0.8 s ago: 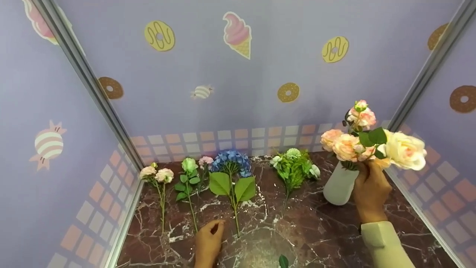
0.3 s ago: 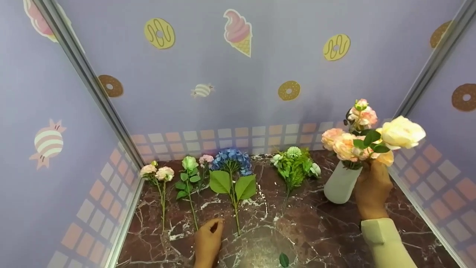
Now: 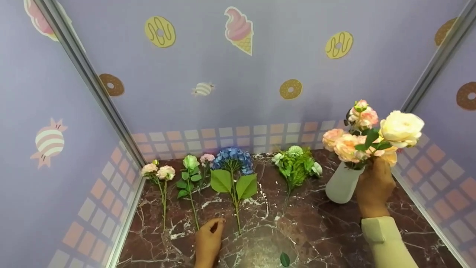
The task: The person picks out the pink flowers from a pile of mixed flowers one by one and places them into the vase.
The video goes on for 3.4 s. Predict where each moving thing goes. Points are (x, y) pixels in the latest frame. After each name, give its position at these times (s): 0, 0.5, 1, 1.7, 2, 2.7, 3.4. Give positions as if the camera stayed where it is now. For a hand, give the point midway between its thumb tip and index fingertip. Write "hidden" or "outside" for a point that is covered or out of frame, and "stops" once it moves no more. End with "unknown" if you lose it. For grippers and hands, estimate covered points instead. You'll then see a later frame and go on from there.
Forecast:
cream-peach rose stem: (397, 133) (391, 143) (389, 149) stops
pink rose sprig with two blooms and a bud: (161, 179) (161, 179) (161, 179) (164, 178) (186, 172) (242, 157) (297, 173)
left hand: (221, 217) (221, 217) (183, 212) (161, 221) unknown
right hand: (369, 158) (363, 166) (357, 163) (336, 183) (323, 188) (276, 190) (281, 192)

